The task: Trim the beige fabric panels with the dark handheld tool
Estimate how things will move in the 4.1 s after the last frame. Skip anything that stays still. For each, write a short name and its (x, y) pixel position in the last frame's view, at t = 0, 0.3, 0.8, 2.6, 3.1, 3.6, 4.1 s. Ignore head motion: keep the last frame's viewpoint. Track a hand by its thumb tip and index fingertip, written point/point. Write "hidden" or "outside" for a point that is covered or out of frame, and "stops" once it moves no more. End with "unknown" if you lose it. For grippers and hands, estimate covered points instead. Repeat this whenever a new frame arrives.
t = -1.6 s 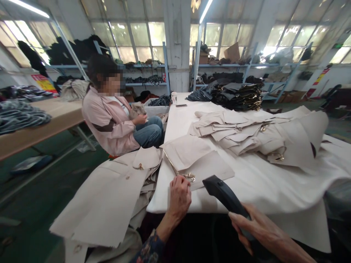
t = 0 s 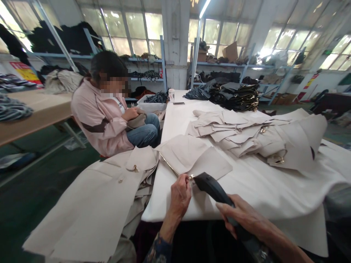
dark handheld trimmer: (218, 196) (233, 190) (234, 193) (263, 203) (257, 196) (253, 199) (249, 203)
beige fabric panel with gold clasp: (192, 159) (193, 161) (193, 162) (228, 193) (217, 191) (215, 193) (205, 195)
left hand: (186, 183)/(190, 181) (186, 182)/(190, 181) (186, 183)/(191, 180) (225, 190)/(225, 174) (216, 188)/(216, 175) (217, 187)/(217, 178) (224, 191)/(226, 183)
right hand: (214, 204)/(221, 214) (227, 198)/(236, 212) (226, 198)/(234, 211) (274, 224)/(262, 229) (263, 215)/(262, 231) unknown

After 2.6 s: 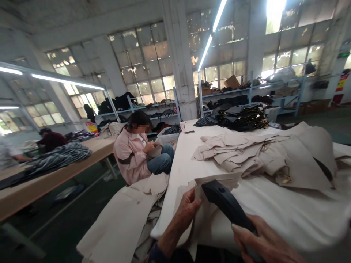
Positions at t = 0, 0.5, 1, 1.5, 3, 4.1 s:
dark handheld trimmer: (230, 209) (222, 201) (218, 203) (214, 205) (239, 240) (248, 225)
beige fabric panel with gold clasp: (207, 203) (201, 203) (200, 204) (191, 205) (200, 206) (195, 199)
left hand: (203, 199)/(207, 188) (200, 200)/(201, 190) (201, 199)/(202, 192) (204, 201)/(208, 195) (174, 190)/(175, 186) (204, 210)/(206, 199)
right hand: (232, 222)/(234, 234) (221, 213)/(228, 232) unknown

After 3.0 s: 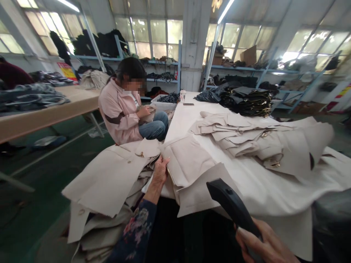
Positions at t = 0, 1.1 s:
dark handheld trimmer: (234, 207) (240, 195)
beige fabric panel with gold clasp: (195, 174) (189, 168)
left hand: (171, 157)/(171, 153) (196, 177)/(199, 168)
right hand: (237, 223)/(245, 244) (237, 201)/(243, 219)

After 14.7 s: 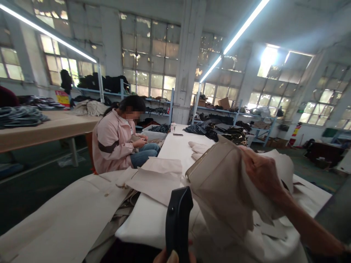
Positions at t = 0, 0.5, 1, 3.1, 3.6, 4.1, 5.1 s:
dark handheld trimmer: hidden (155, 255) hidden hidden (226, 243) (232, 254) hidden
beige fabric panel with zipper: (228, 186) (206, 203) (207, 205) (203, 208) (206, 205) (206, 205) (202, 201)
right hand: (246, 153)/(238, 146) (202, 216)/(192, 204) (192, 225)/(185, 215) (231, 221)/(224, 215) (235, 220)/(228, 224) (236, 218)/(230, 225) (214, 208)/(216, 195)

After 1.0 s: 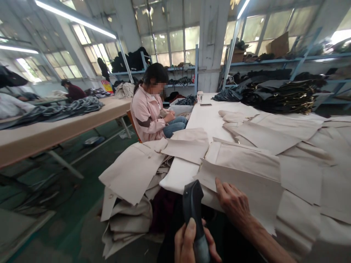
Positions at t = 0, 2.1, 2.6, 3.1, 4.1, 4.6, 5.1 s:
dark handheld trimmer: hidden hidden (268, 216) (275, 226) hidden hidden hidden
right hand: (224, 189)/(216, 180) (276, 196)/(265, 188) (282, 195)/(270, 197) (285, 194)/(272, 198) (252, 179)/(256, 167) (226, 192)/(213, 180) (226, 195)/(219, 185)

